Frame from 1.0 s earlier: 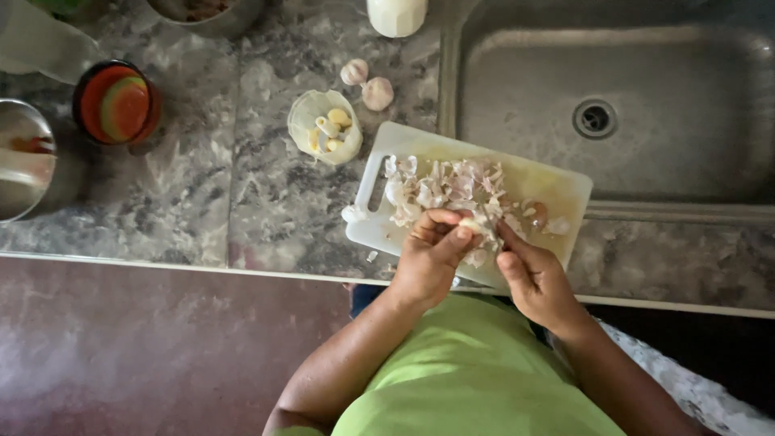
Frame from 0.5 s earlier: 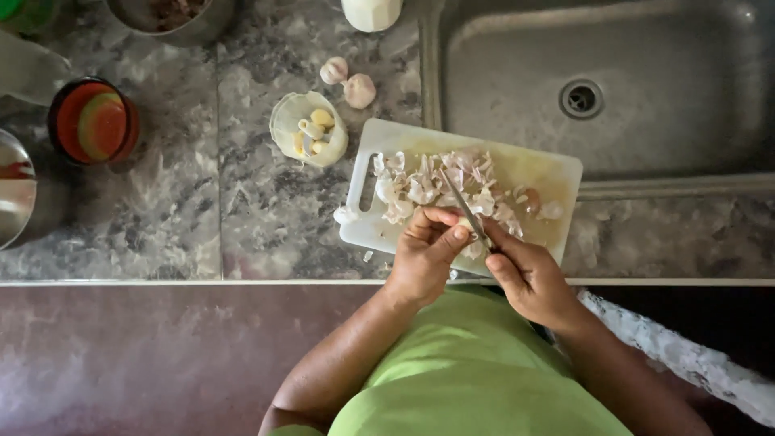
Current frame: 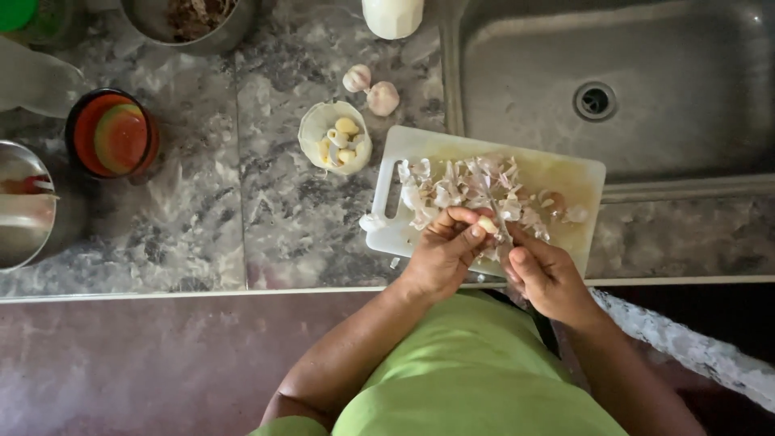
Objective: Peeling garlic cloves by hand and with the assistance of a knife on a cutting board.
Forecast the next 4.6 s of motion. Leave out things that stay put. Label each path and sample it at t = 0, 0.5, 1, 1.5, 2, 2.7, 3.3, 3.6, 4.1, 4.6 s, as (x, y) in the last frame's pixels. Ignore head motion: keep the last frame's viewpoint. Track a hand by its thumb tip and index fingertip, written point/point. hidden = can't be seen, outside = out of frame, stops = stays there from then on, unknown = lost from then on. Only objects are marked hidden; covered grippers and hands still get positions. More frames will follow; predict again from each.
kitchen knife with black handle: (506, 240) (465, 252) (463, 242) (518, 236) (536, 233) (555, 250) (551, 235) (594, 232) (597, 249) (594, 244)
small garlic clove: (487, 225) (460, 226) (442, 238) hidden hidden (489, 227) hidden hidden hidden hidden
pile of garlic peels: (475, 194) (475, 194) (475, 194) (475, 194) (475, 194) (475, 194) (475, 194) (475, 194) (497, 201) (514, 209)
left hand: (482, 227)/(477, 217) (462, 234)/(460, 216) (454, 236)/(445, 229) (504, 239)/(500, 224) (529, 239)/(527, 233) (500, 234)/(490, 210) (370, 157)/(359, 139) (453, 227)/(457, 199) (518, 240)/(524, 183) (523, 228)/(523, 195)
right hand: (513, 253)/(496, 230) (473, 279)/(474, 237) (471, 265)/(468, 229) (537, 252)/(510, 229) (556, 243)/(529, 238) (546, 233)/(532, 217) (554, 231)/(541, 236) (578, 221)/(569, 225) (589, 254)/(569, 252) (591, 250)/(572, 233)

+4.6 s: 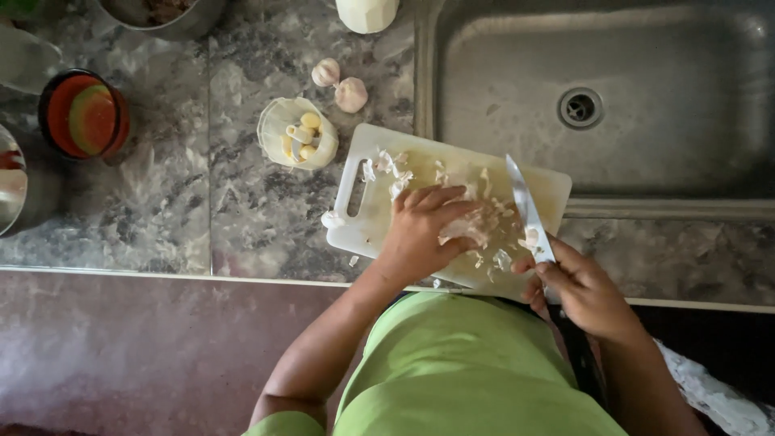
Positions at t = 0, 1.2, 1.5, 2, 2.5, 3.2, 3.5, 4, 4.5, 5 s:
kitchen knife with black handle: (545, 260) (582, 268) (557, 284) (546, 246) (412, 239) (405, 284) (433, 263) (434, 263) (380, 280) (380, 277)
large pinkish garlic bulb: (351, 94) (351, 94) (365, 106) (391, 128) (404, 216) (384, 249) (415, 231) (428, 236) (346, 249) (354, 260)
pile of garlic peels: (460, 220) (447, 211) stops
left hand: (473, 239)/(475, 206) (440, 195)/(422, 188) (366, 125)/(360, 94) (391, 139)/(385, 111) (405, 237)/(407, 189) (400, 268)/(385, 217) (419, 250)/(400, 189) (419, 248)/(405, 204) (353, 280)/(368, 221) (355, 282)/(380, 224)
right hand: (541, 266)/(526, 246) (595, 243)/(562, 240) (562, 278)/(540, 252) (542, 244)/(521, 235) (428, 256)/(428, 198) (408, 286)/(389, 232) (436, 273)/(424, 209) (442, 282)/(424, 213) (384, 300)/(397, 227) (383, 300)/(382, 248)

